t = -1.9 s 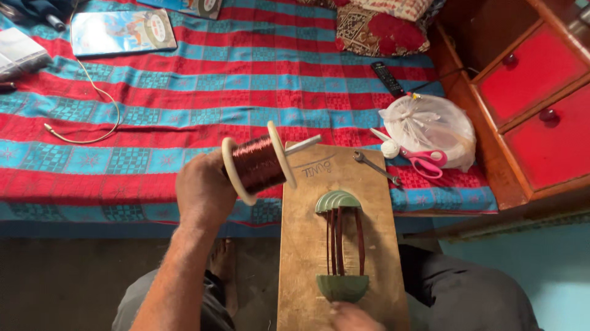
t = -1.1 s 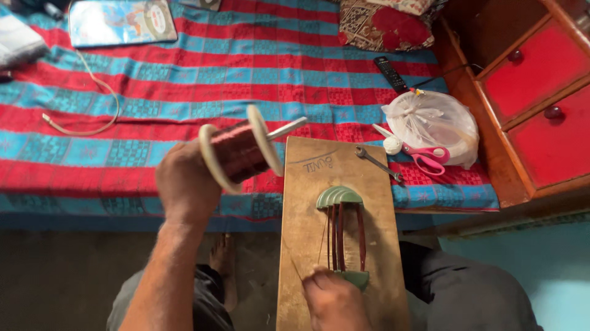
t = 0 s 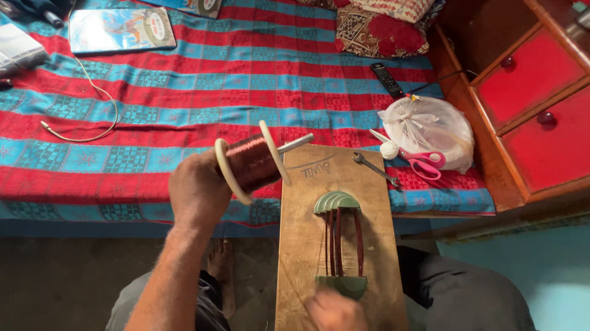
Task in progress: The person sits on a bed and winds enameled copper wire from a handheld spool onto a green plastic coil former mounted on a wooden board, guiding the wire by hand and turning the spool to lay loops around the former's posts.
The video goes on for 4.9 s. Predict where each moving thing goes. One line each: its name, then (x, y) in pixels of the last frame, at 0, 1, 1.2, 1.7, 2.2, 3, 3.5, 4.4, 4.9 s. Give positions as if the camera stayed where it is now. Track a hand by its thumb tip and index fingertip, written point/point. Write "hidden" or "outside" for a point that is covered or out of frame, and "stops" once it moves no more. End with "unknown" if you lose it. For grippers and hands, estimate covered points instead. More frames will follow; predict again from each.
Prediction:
copper wire spool on metal rod: (252, 163) (247, 161) (246, 158) (224, 145) (247, 158) (244, 164) (224, 145) (237, 151) (231, 158)
left hand: (245, 173)/(234, 160) (244, 170)/(232, 155) (240, 165)/(232, 152) (227, 155)/(207, 138) (242, 166)/(230, 155) (239, 180)/(226, 161) (225, 151)/(207, 138) (236, 153)/(220, 145) (223, 164)/(210, 144)
right hand: (311, 311)/(312, 306) (316, 310)/(315, 302) (363, 295)/(366, 295) (310, 216)/(308, 219) (367, 296)/(370, 297) (316, 312)/(317, 308) (345, 189)/(356, 193) (378, 229)/(389, 235) (317, 276)/(308, 270)

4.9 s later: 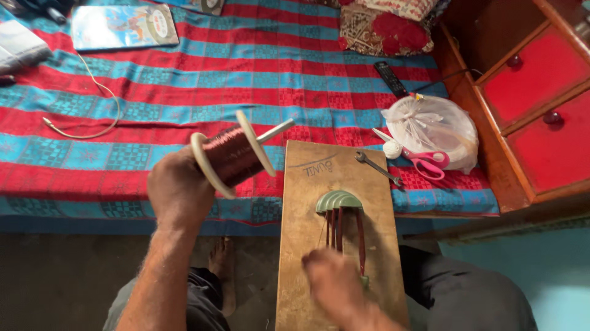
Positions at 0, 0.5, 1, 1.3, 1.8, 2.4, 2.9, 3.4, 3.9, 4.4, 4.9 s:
copper wire spool on metal rod: (232, 156) (245, 151) (222, 147) (241, 153) (214, 140) (245, 150) (216, 139) (237, 150) (222, 143) (237, 149) (227, 148)
left hand: (224, 162)/(211, 142) (240, 160)/(226, 145) (222, 156)/(204, 133) (241, 161)/(223, 154) (215, 144)/(189, 129) (244, 157)/(230, 145) (223, 148)/(199, 132) (238, 158)/(220, 146) (222, 149)/(206, 136) (237, 157)/(220, 146) (231, 159)/(212, 139)
right hand: (319, 275)/(309, 269) (382, 227)/(385, 235) (308, 300)/(303, 290) (356, 302)/(360, 302) (317, 197)/(319, 198) (378, 295)/(384, 300) (313, 227)/(312, 230) (381, 284)/(385, 289) (311, 261)/(309, 260) (382, 272)/(389, 283) (316, 261)/(313, 258)

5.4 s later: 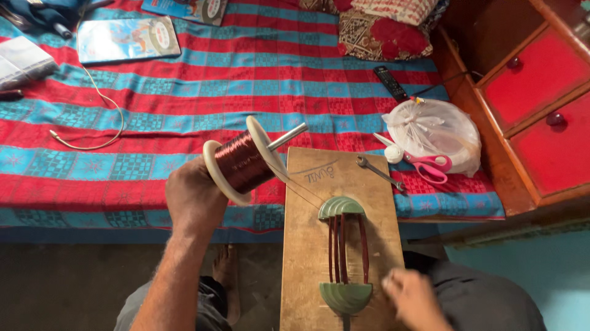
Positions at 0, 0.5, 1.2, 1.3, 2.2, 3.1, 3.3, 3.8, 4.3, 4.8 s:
copper wire spool on metal rod: (244, 163) (238, 159) (222, 155) (222, 154) (200, 154) (209, 150) (200, 151) (226, 151) (206, 147) (238, 157)
left hand: (241, 168)/(231, 161) (236, 171)/(219, 151) (220, 158)/(208, 150) (224, 161)/(208, 154) (193, 152)/(179, 145) (208, 153)/(188, 143) (199, 152)/(179, 142) (229, 161)/(215, 158) (209, 153)/(190, 144) (236, 166)/(220, 154)
right hand: (385, 281)/(389, 288) (316, 255)/(314, 252) (322, 320)/(329, 316) (340, 312)/(347, 312) (314, 246)/(312, 247) (332, 195)/(333, 193) (311, 272)/(308, 272) (386, 280)/(390, 289) (318, 234)/(316, 237) (376, 296)/(381, 292)

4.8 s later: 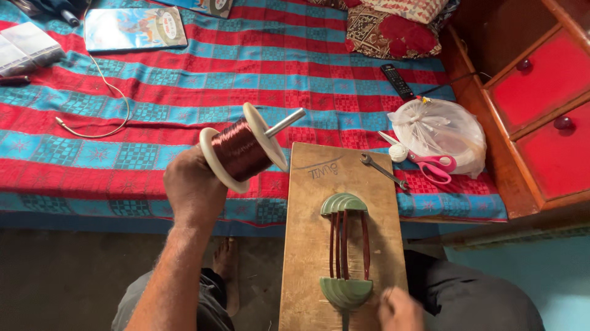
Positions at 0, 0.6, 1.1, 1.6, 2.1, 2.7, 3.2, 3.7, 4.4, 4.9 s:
copper wire spool on metal rod: (242, 150) (220, 144) (242, 153) (210, 140) (245, 151) (212, 139) (229, 143) (198, 136) (227, 138) (187, 133)
left hand: (241, 159)/(225, 146) (221, 152)/(202, 138) (239, 161)/(226, 148) (209, 141)/(192, 131) (242, 158)/(231, 148) (219, 150)/(196, 133) (232, 152)/(213, 134) (196, 139)/(179, 129) (224, 142)/(216, 134) (184, 135)/(172, 126)
right hand: (375, 294)/(379, 290) (319, 255)/(316, 253) (384, 280)/(388, 286) (313, 224)/(311, 226) (369, 299)/(375, 309) (318, 257)/(317, 257) (385, 288)/(390, 297) (340, 189)/(345, 187) (375, 175)/(374, 185) (340, 187)/(344, 184)

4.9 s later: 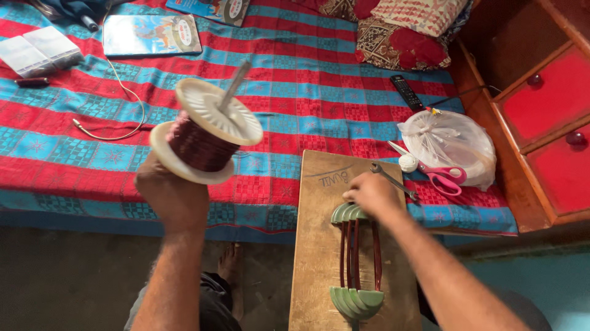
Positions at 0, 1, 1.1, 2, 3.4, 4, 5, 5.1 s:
copper wire spool on metal rod: (204, 138) (219, 143) (218, 143) (257, 166) (209, 142) (218, 141) (213, 143) (211, 144)
left hand: (201, 140)/(189, 131) (217, 150)/(196, 139) (220, 157)/(194, 142) (243, 174)/(236, 160) (207, 145)/(189, 139) (218, 143)/(199, 134) (222, 153)/(197, 147) (215, 154)/(192, 148)
right hand: (349, 195)/(352, 192) (310, 289)/(315, 287) (308, 284)/(316, 280) (301, 230)/(298, 217) (329, 326)/(337, 322) unknown

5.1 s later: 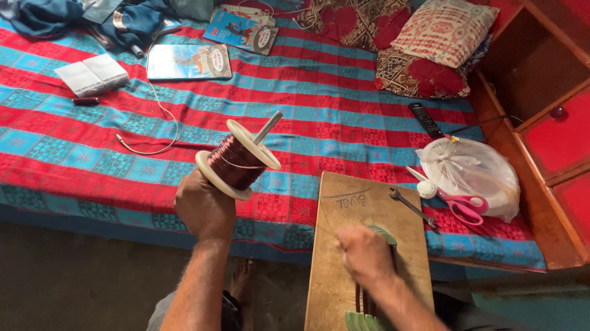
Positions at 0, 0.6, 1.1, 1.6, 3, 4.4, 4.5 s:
copper wire spool on metal rod: (237, 163) (251, 166) (251, 167) (251, 166) (261, 168) (287, 160) (285, 159)
left hand: (240, 172)/(219, 165) (243, 172)/(232, 170) (246, 175)/(231, 167) (244, 170)/(234, 165) (256, 174)/(244, 172) (261, 180)/(271, 183) (258, 170)/(271, 181)
right hand: (339, 244)/(345, 244) (304, 255)/(318, 236) (299, 217)/(336, 172) (288, 204)/(291, 162) (288, 195)/(276, 172) (284, 184)/(312, 152) (284, 185)/(313, 152)

